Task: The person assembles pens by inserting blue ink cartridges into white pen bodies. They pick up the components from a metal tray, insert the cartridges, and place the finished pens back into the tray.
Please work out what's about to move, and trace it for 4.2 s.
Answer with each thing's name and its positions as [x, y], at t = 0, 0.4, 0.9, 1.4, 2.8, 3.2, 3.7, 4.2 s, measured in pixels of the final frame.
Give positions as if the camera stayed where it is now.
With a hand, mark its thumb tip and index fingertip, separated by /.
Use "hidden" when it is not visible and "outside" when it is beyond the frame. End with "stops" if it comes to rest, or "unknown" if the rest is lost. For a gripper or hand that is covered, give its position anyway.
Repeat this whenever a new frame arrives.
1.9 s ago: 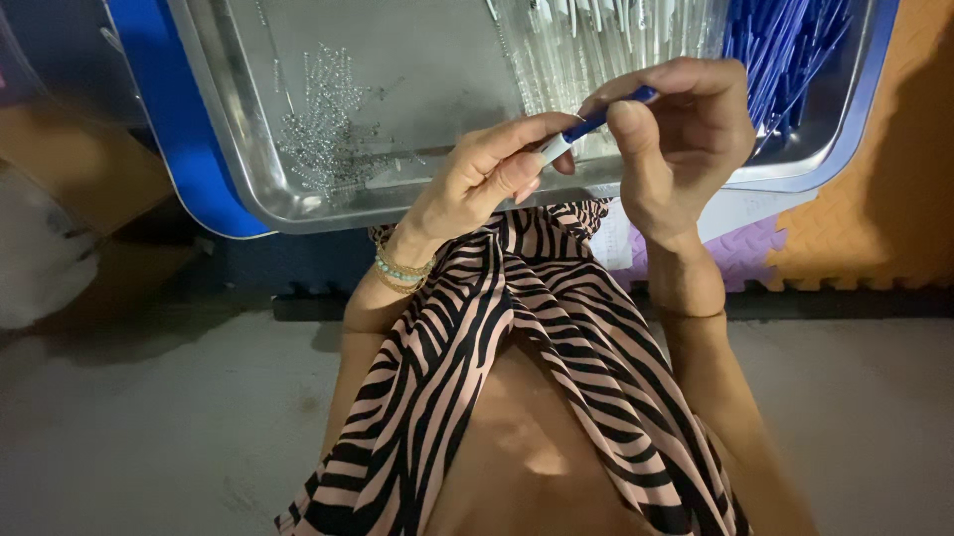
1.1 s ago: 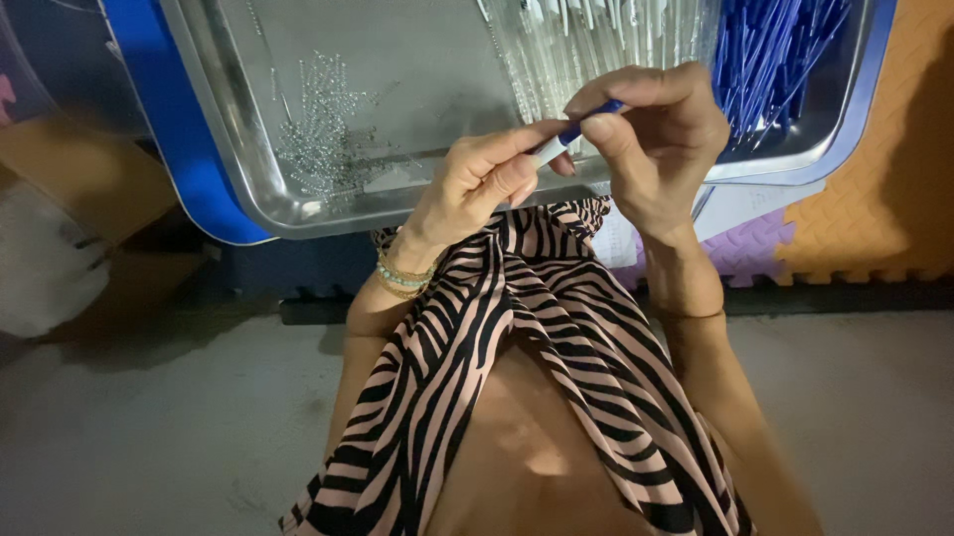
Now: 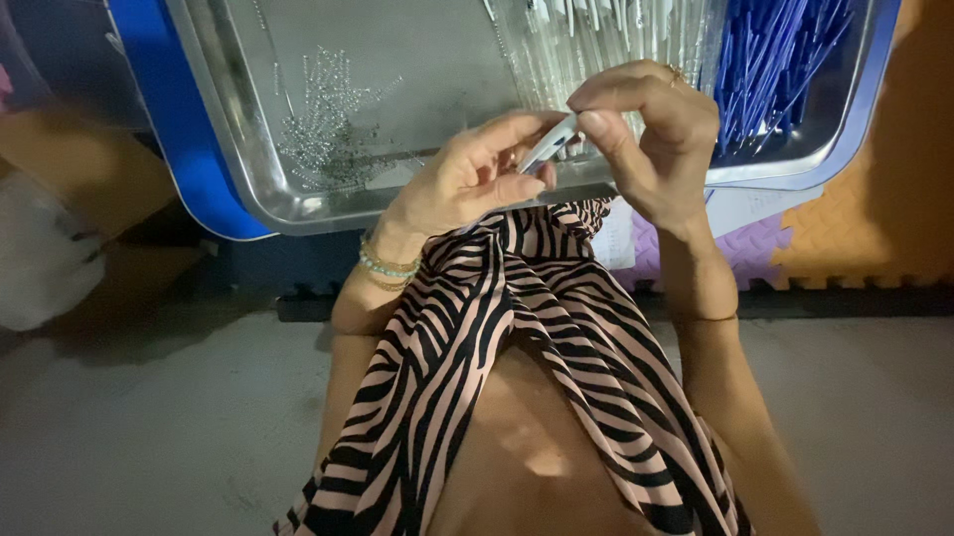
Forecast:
clear pen barrel with white clip: [543, 150] [527, 129] hidden hidden hidden hidden hidden hidden
blue pen plunger: [575, 116] [552, 101] hidden hidden hidden hidden hidden hidden
thin blue ink refill: hidden hidden hidden hidden hidden [746, 91] [721, 87] [541, 112]
left hand: [537, 181]/[562, 122] [511, 153]/[534, 160] [132, 140]/[167, 163] [78, 73]/[18, 48] [490, 172]/[493, 139] [568, 184]/[574, 151] [586, 162]/[602, 123] [502, 80]/[496, 65]
right hand: [580, 109]/[581, 111] [574, 106]/[573, 97] [696, 102]/[680, 108] [598, 99]/[601, 90] [725, 104]/[747, 93] [760, 115]/[758, 115] [756, 171]/[762, 162] [585, 150]/[588, 140]

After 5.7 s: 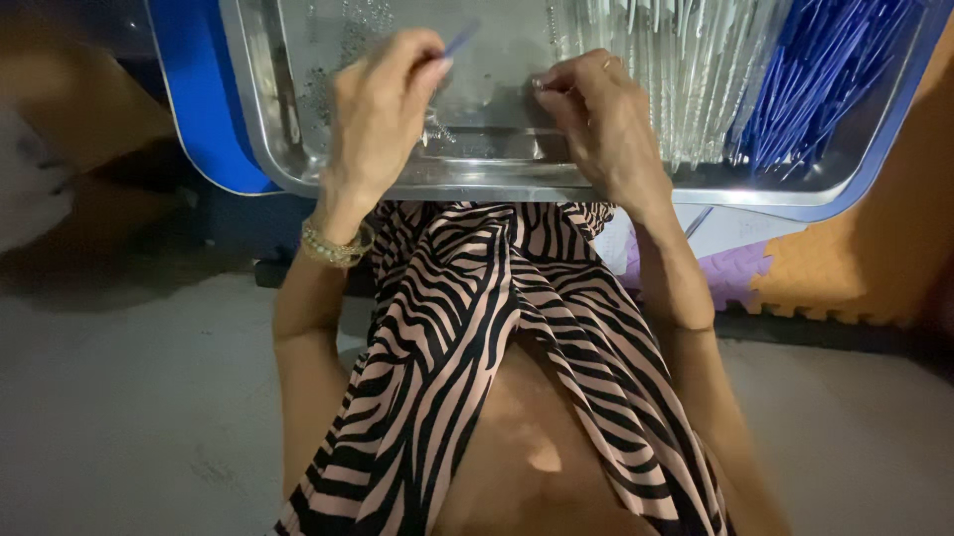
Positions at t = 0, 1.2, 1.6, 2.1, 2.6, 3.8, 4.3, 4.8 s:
thin blue ink refill: [444, 54] [466, 124] [439, 53] [442, 54] [425, 48] [466, 54] outside [449, 7]
small metal spring: [538, 82] [542, 111] [537, 104] [537, 111] [537, 107] [529, 117] [491, 52] hidden
clear pen barrel with white clip: hidden hidden hidden hidden hidden hidden [565, 63] [550, 112]
left hand: [443, 62]/[439, 51] [501, 150]/[523, 111] [474, 78]/[496, 69] [476, 78]/[497, 69] [458, 71]/[481, 62] [496, 86]/[514, 68] [436, 12]/outside [456, 17]/outside
right hand: [550, 93]/[553, 87] [541, 118]/[540, 109] [541, 114]/[543, 106] [540, 121]/[545, 115] [541, 121]/[543, 112] [599, 72]/[609, 70] [593, 109]/[598, 88] [575, 143]/[581, 115]

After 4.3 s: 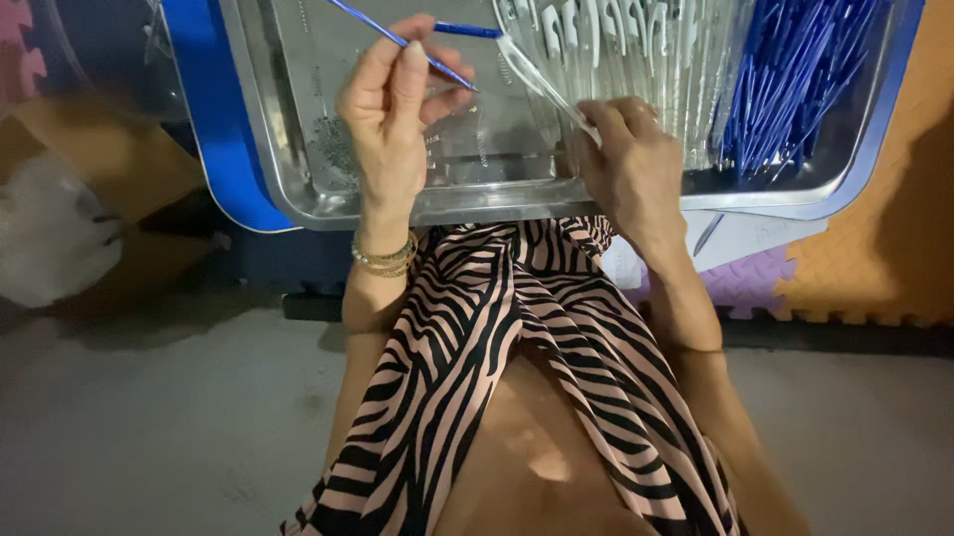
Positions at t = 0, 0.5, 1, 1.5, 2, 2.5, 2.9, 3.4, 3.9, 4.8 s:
thin blue ink refill: [405, 45] [426, 52] [442, 63] [467, 125] [449, 156] hidden hidden hidden hidden hidden
clear pen barrel with white clip: [549, 89] [537, 134] [510, 134] [457, 108] [451, 112] [511, 129] [528, 138] [541, 145] [540, 148] [551, 151]
blue pen plunger: [467, 30] [467, 30] [467, 30] [467, 30] [471, 26] [600, 12] [625, 39] [624, 66] [621, 71] [616, 89]
left hand: [417, 58]/[431, 28] [433, 60]/[449, 31] [452, 79]/[468, 51] [452, 106]/[446, 53] [453, 106]/[463, 50] [521, 133]/[543, 76] [532, 142]/[552, 85] [544, 157]/[565, 98] [545, 159]/[567, 101] [554, 161]/[575, 108]
right hand: [579, 129]/[582, 109] [564, 161]/[565, 136] [536, 164]/[534, 145] [520, 106]/[507, 93] [499, 32]/[485, 8] [572, 61]/outside [592, 63]/[597, 47] [641, 62]/[581, 62] [633, 61]/[617, 30] [608, 87]/[634, 52]

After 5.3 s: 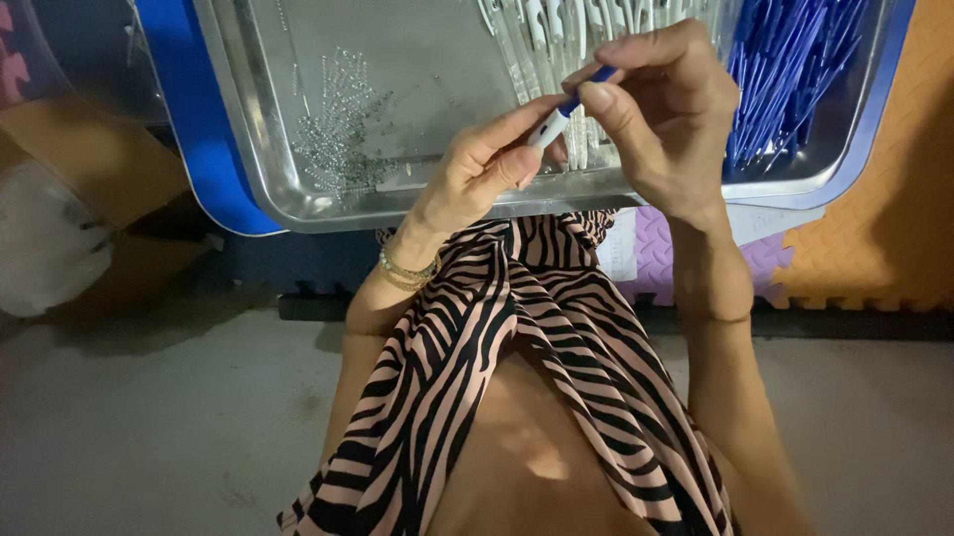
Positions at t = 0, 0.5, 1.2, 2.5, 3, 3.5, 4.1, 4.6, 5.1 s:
clear pen barrel with white clip: [534, 146] [538, 152] [542, 149] [20, 27] hidden hidden hidden hidden hidden
blue pen plunger: [587, 89] [606, 95] [575, 110] hidden hidden hidden hidden hidden hidden
left hand: [535, 157]/[554, 100] [539, 162]/[566, 107] [544, 159]/[566, 106] [43, 85]/[95, 67] unknown
right hand: [583, 91]/[611, 58] [606, 76]/[648, 54] [580, 105]/[591, 99] [797, 32]/[804, 17] unknown

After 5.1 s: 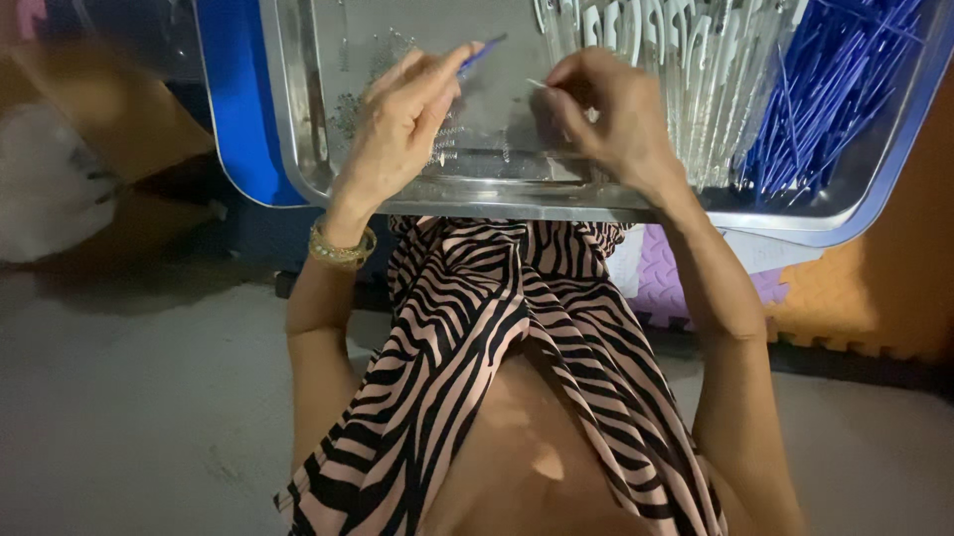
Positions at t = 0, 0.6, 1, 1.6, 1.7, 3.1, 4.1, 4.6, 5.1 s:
thin blue ink refill: [455, 71] [476, 115] [457, 92] [444, 64] [445, 68] [409, 37] [486, 74] [493, 133] [460, 114]
small metal spring: [537, 83] [549, 112] [556, 93] [543, 113] [543, 115] [473, 74] hidden hidden hidden
clear pen barrel with white clip: hidden hidden hidden hidden hidden [531, 73] [512, 106] [480, 121] [444, 100]
left hand: [449, 94]/[465, 49] [483, 119]/[486, 87] [512, 109]/[525, 96] [500, 90]/[513, 74] [503, 96]/[518, 79] [448, 63]/[455, 32] [506, 107]/[500, 39] [474, 110]/[483, 79] [439, 91]/[435, 49]
right hand: [555, 93]/[551, 89] [555, 111]/[551, 108] [553, 107]/[552, 98] [560, 123]/[558, 108] [559, 126]/[558, 108] [562, 103]/[561, 97] [539, 134]/[540, 117] [697, 107]/[711, 86] [706, 95]/[709, 83]

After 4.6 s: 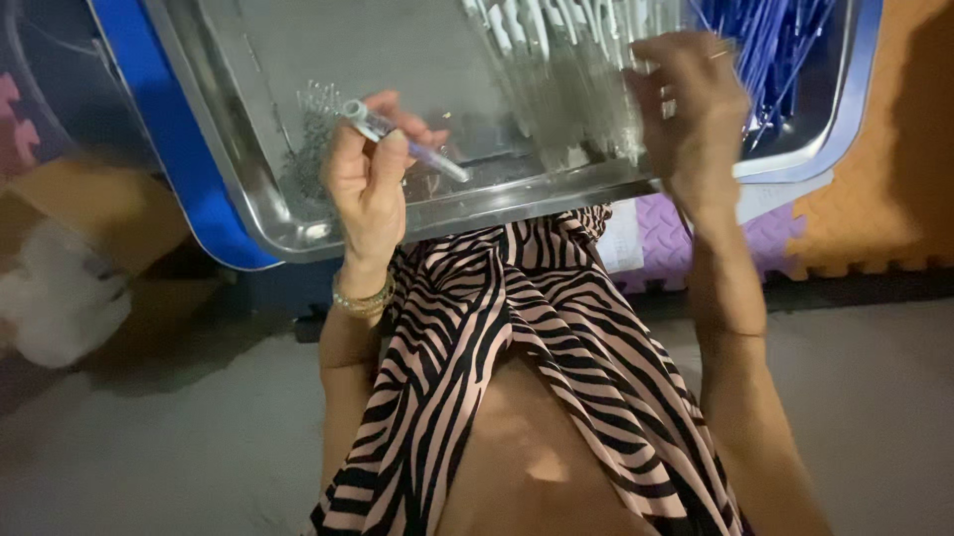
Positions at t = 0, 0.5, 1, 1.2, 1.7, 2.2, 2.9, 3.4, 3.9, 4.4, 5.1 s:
thin blue ink refill: [420, 152] [384, 141] [406, 147] [423, 146] [447, 153] hidden hidden hidden hidden hidden hidden
clear pen barrel with white clip: [404, 143] [365, 132] [389, 134] [407, 135] [432, 131] [468, 137] [466, 136] [496, 152] [500, 155] [502, 153] [499, 137]
blue pen plunger: hidden hidden hidden hidden hidden [518, 111] [551, 71] [531, 125] [549, 98] [549, 93] [532, 84]
left hand: [396, 133]/[394, 103] [356, 125]/[342, 86] [375, 127]/[362, 85] [394, 127]/[383, 84] [437, 126]/[436, 84] [492, 147]/[495, 105] [487, 137]/[500, 86] [519, 163]/[525, 113] [520, 165]/[526, 111] [514, 162]/[524, 106] [501, 146]/[524, 102]
right hand: [630, 71]/[634, 49] [637, 57]/[636, 44] [762, 33]/[759, 34] [731, 28]/[756, 15] [721, 52]/[723, 40] [518, 118]/[517, 110] [553, 91]/[549, 60] [544, 124]/[540, 107] [556, 88]/[538, 72] [544, 81]/[559, 52] [532, 72]/[541, 48]

